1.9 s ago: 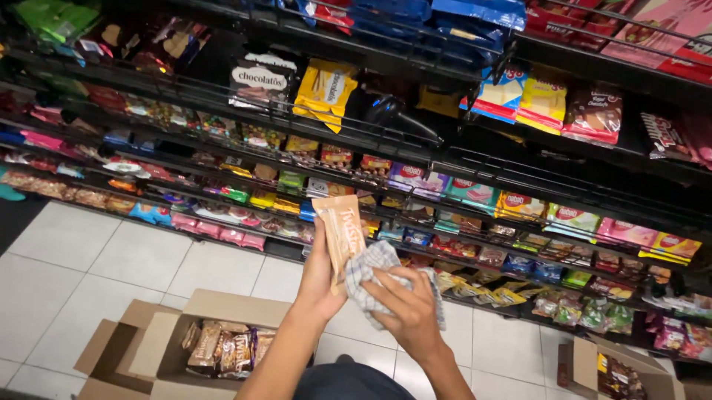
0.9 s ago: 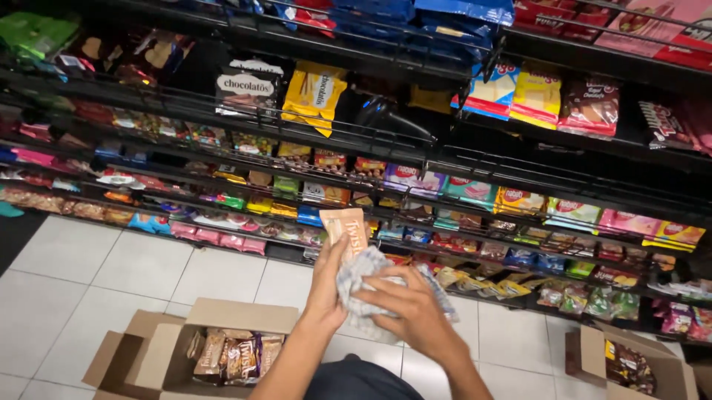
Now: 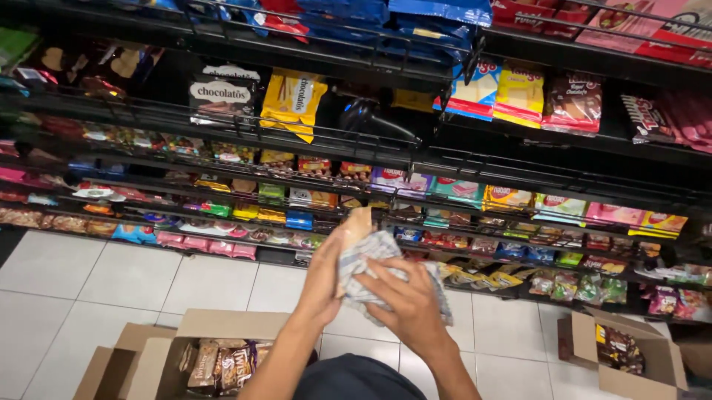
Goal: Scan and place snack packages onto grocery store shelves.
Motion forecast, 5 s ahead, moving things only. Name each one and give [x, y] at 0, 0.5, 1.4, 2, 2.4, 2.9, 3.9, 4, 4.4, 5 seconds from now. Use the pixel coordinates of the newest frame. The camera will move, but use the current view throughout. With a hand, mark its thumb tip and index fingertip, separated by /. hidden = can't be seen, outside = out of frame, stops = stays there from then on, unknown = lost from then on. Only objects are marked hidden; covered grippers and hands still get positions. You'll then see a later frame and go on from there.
beige Twister snack pack: [355, 236] [350, 268] [340, 241] [341, 242] [344, 238] [359, 240] [286, 260] [272, 262] [237, 295] [189, 370]
checkered cleaning cloth: [384, 272] [382, 249] [358, 273] [363, 280] [376, 278] [371, 261] [349, 293] [365, 270] [314, 309] [277, 354]
left hand: [340, 234]/[360, 223] [340, 246]/[367, 265] [318, 235]/[358, 232] [319, 238]/[356, 241] [344, 243]/[358, 235] [356, 257]/[366, 238] [266, 241]/[295, 235] [250, 246]/[276, 237] [209, 286]/[237, 269] [155, 370]/[183, 349]
right hand: [367, 307]/[360, 276] [376, 260]/[374, 234] [356, 316]/[337, 293] [360, 320]/[345, 288] [387, 295]/[382, 267] [380, 300]/[375, 269] [363, 303]/[359, 282] [377, 290]/[377, 277] [312, 307]/[314, 296] [303, 383]/[279, 375]

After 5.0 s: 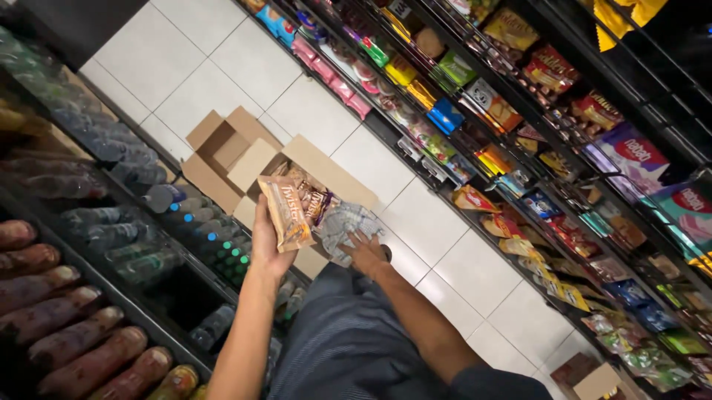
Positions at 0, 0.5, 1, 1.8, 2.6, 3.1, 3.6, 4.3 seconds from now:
beige Twister snack pack: [286, 212] [373, 190] [454, 186] [445, 181] [453, 208] [446, 199] [496, 205] [575, 287]
checkered cleaning cloth: [347, 230] [347, 250] stops
black barcode scanner: outside outside outside [495, 290] [473, 306] [476, 314] [506, 304] [626, 352]
left hand: [261, 195]/[289, 190] [357, 168]/[385, 171] [439, 199]/[436, 161] [446, 178]/[446, 156] [464, 206]/[466, 186] [463, 191]/[452, 172] [491, 211]/[501, 181] [537, 307]/[549, 263]
right hand: [353, 265]/[338, 244] [553, 206]/[570, 187] outside [481, 301]/[514, 275] [458, 328]/[474, 300] [458, 335]/[481, 305] [474, 321]/[496, 301] [580, 335]/[601, 316]

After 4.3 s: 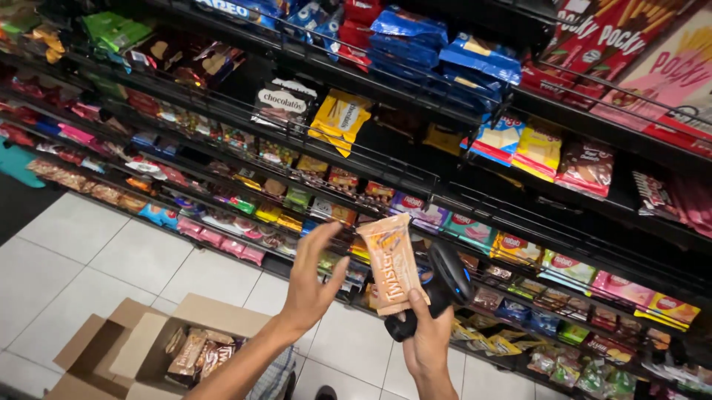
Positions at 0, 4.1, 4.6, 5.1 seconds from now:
beige Twister snack pack: [393, 264] outside outside outside
black barcode scanner: [438, 287] hidden hidden [429, 233]
left hand: [350, 264]/[341, 236] outside outside outside

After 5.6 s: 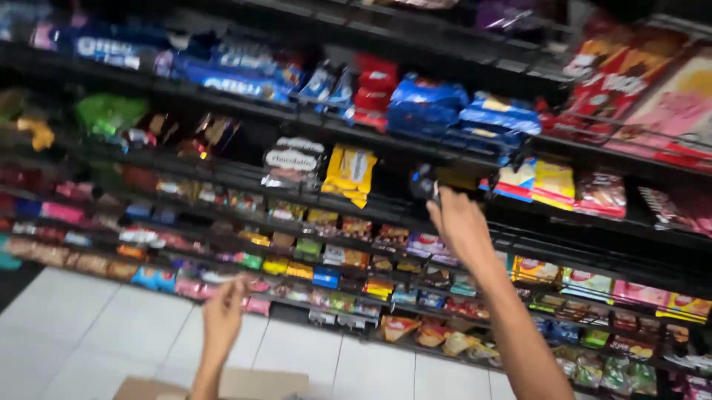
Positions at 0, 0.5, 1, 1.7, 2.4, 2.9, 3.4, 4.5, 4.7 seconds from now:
beige Twister snack pack: hidden hidden hidden outside outside hidden hidden [353, 347] [351, 363]
checkered cleaning cloth: hidden outside outside outside outside [366, 353] [390, 347] [395, 376] [405, 378]
left hand: [240, 285]/[246, 281] outside outside outside outside [350, 357]/[344, 333] [363, 361]/[381, 342] [326, 341]/[358, 335] [323, 342]/[354, 331]
right hand: [430, 206]/[442, 194] [413, 198]/[422, 194] [347, 354]/[338, 315] outside outside/[296, 391] [373, 386]/[363, 353] [391, 382]/[392, 348] outside outside/[399, 398]

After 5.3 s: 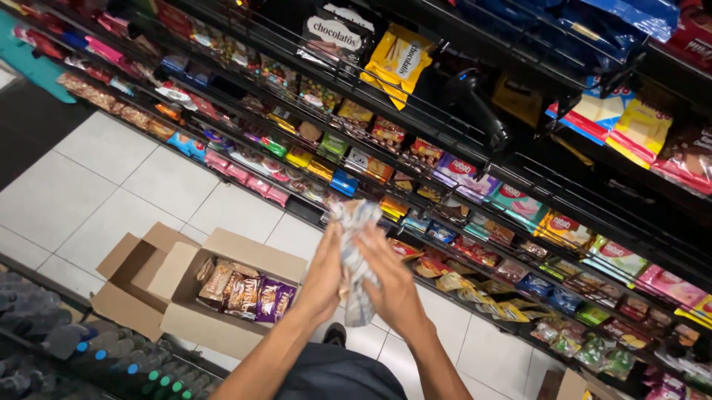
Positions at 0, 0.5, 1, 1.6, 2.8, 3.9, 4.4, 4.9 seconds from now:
beige Twister snack pack: [347, 239] [358, 248] [353, 230] hidden [316, 225] [293, 242] [219, 263] [275, 243]
checkered cleaning cloth: [358, 261] [393, 256] [358, 298] [375, 244] [342, 296] [290, 243] [299, 283] [295, 273]
left hand: [333, 223]/[348, 210] [353, 231]/[364, 224] [331, 217]/[365, 212] [347, 239]/[369, 230] [302, 218]/[318, 210] [286, 255]/[295, 242] [197, 268]/[223, 254] [255, 244]/[284, 234]
right hand: [366, 278]/[355, 238] [400, 268]/[400, 227] [377, 322]/[353, 284] [377, 273]/[372, 234] [372, 310]/[342, 280] [313, 254]/[300, 224] [291, 296]/[277, 281] [377, 207]/[380, 189]

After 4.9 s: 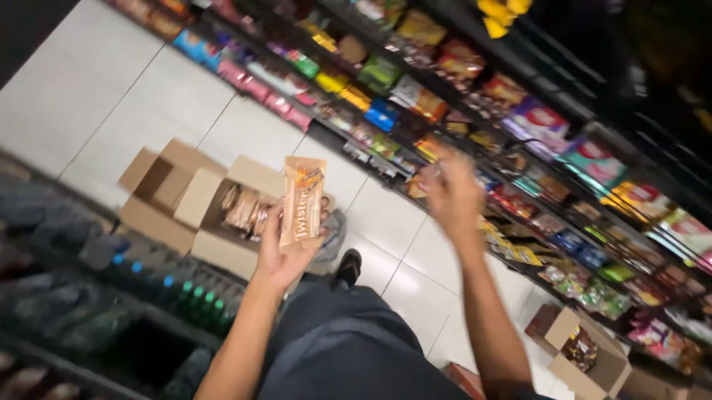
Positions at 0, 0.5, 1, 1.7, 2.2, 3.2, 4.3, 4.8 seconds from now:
beige Twister snack pack: [303, 202] [395, 179] [398, 182] [366, 154] [375, 153] [430, 147] hidden hidden
black barcode scanner: [618, 41] [617, 35] [502, 235] [434, 239] [414, 241] outside stops
left hand: [280, 203]/[314, 193] [388, 196]/[382, 173] [384, 195]/[386, 157] [384, 167]/[371, 144] [391, 165]/[382, 145] [401, 122]/[459, 115] [290, 40]/[336, 43] unknown
right hand: [428, 171]/[435, 149] [609, 70]/[650, 46] [473, 230]/[475, 229] [411, 244]/[408, 248] [392, 245]/[390, 255] [614, 76]/[685, 18] unknown

